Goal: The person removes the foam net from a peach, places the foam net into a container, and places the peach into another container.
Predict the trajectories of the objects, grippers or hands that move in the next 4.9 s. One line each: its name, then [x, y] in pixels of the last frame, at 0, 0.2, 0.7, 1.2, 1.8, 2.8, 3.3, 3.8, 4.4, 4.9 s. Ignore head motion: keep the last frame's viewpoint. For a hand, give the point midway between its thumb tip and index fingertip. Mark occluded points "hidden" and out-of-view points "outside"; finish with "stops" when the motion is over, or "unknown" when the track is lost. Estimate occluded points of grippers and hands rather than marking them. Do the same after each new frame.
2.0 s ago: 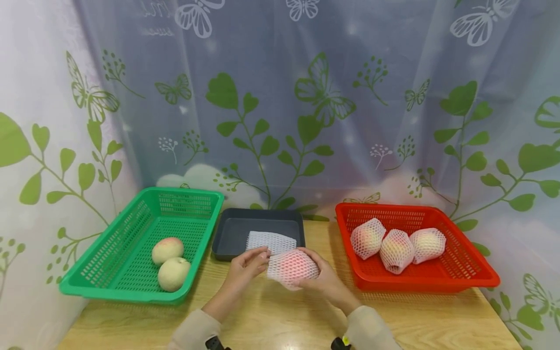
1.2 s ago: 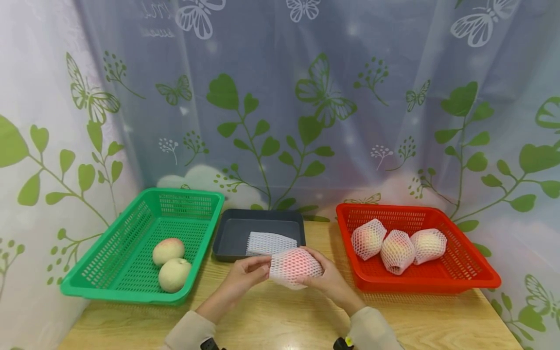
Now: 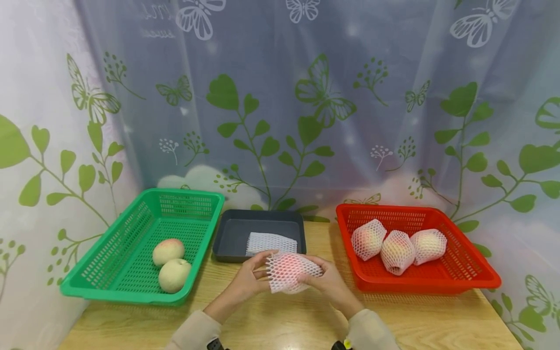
red-pink peach: [290, 270] [288, 268] [283, 269] [283, 270] [281, 270] [253, 263] [217, 258] [165, 256] [141, 262] [138, 273]
white foam net: [291, 271] [291, 269] [288, 270] [289, 271] [288, 270] [288, 251] [287, 235] [282, 221] [281, 221] [276, 225]
left hand: [278, 263] [274, 264] [275, 263] [275, 263] [276, 263] [251, 254] [216, 250] [166, 249] [148, 254] [147, 263]
right hand: [297, 261] [298, 259] [300, 260] [301, 257] [301, 256] [304, 239] [301, 224] [295, 215] [293, 217] [292, 220]

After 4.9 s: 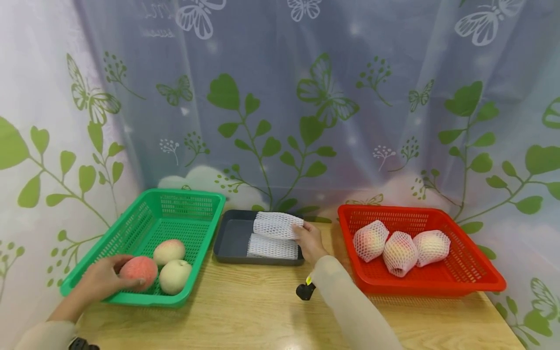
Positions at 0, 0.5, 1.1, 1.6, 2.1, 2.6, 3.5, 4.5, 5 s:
white foam net: [277, 226] [273, 230] [274, 238] [273, 239] [273, 238] [273, 236] [274, 229] [278, 223] [278, 223]
left hand: [148, 264] [149, 268] [150, 268] [151, 269] [151, 270] [151, 265] [164, 247] [235, 237] [266, 241]
right hand: [293, 221] [291, 223] [292, 233] [290, 234] [290, 234] [288, 231] [294, 222] [328, 211] [350, 219]

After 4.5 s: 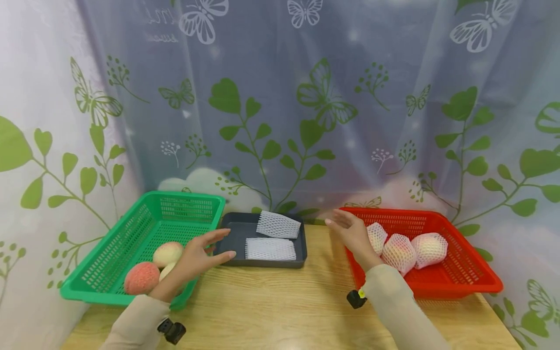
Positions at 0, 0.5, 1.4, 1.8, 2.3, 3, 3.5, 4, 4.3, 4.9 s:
left hand: [235, 238] [266, 243] [321, 253] [340, 261] [352, 266] stops
right hand: [327, 213] [349, 221] [392, 232] [400, 237] [396, 238] [388, 243] stops

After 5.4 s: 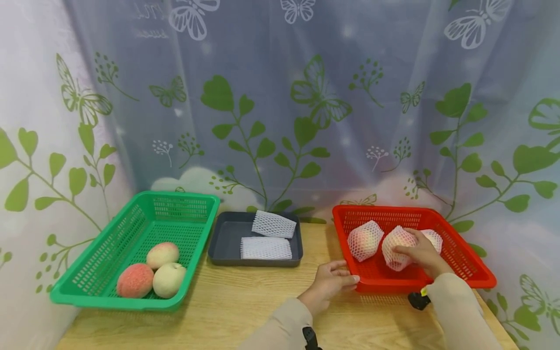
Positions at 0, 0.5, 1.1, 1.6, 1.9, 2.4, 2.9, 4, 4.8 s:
yellow peach with pink blush: [399, 248] [396, 241] [383, 237] [360, 242] [345, 248] [323, 259] [312, 263] [290, 269] [285, 283]
white foam net: [398, 249] [395, 242] [381, 238] [358, 243] [344, 249] [322, 260] [311, 264] [287, 269] [284, 282]
left hand: [350, 266] [351, 265] [344, 257] [331, 244] [322, 240] [312, 242] [303, 249] [280, 262] [275, 276]
right hand: [392, 235] [388, 230] [376, 225] [353, 231] [337, 238] [317, 248] [310, 251] [293, 260] [288, 273]

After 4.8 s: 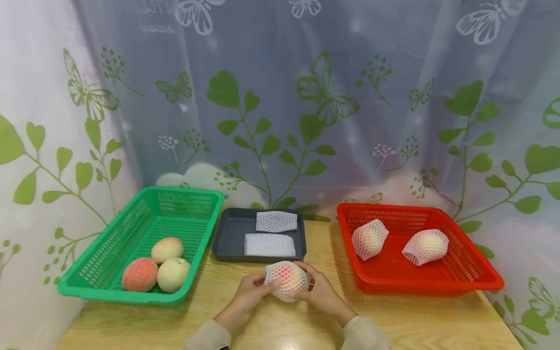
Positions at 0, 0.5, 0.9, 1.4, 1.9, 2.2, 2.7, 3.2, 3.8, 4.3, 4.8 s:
left hand: [278, 273] [276, 273] [276, 273] [273, 266] [264, 245] [258, 240] [250, 238] [248, 239] [262, 247] [274, 258] [279, 265]
right hand: [291, 271] [291, 271] [291, 271] [295, 266] [310, 246] [318, 242] [328, 242] [329, 244] [313, 251] [296, 260] [287, 268]

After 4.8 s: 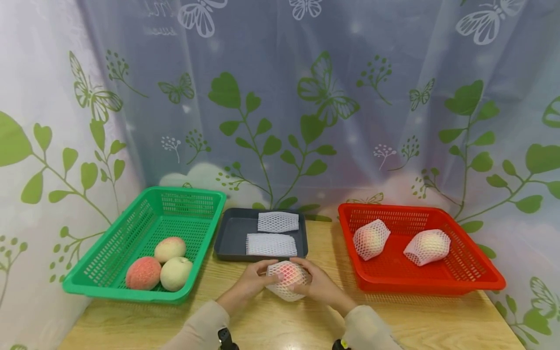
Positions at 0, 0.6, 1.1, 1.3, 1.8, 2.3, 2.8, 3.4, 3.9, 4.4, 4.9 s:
yellow peach with pink blush: [289, 279] [287, 279] [290, 277] [293, 274] [296, 270] [298, 270] [300, 269] [296, 270] [290, 270] [286, 269] [280, 265]
white foam net: [288, 279] [286, 279] [287, 277] [290, 274] [293, 270] [296, 270] [298, 269] [296, 271] [292, 271] stops
left hand: [281, 264] [282, 265] [278, 261] [273, 252] [275, 256] [277, 260] [282, 260] [283, 263] [279, 261] [274, 260] [272, 257]
right hand: [289, 267] [285, 270] [288, 270] [291, 267] [294, 263] [295, 262] [297, 260] [298, 261] [297, 260] [301, 260] [303, 254]

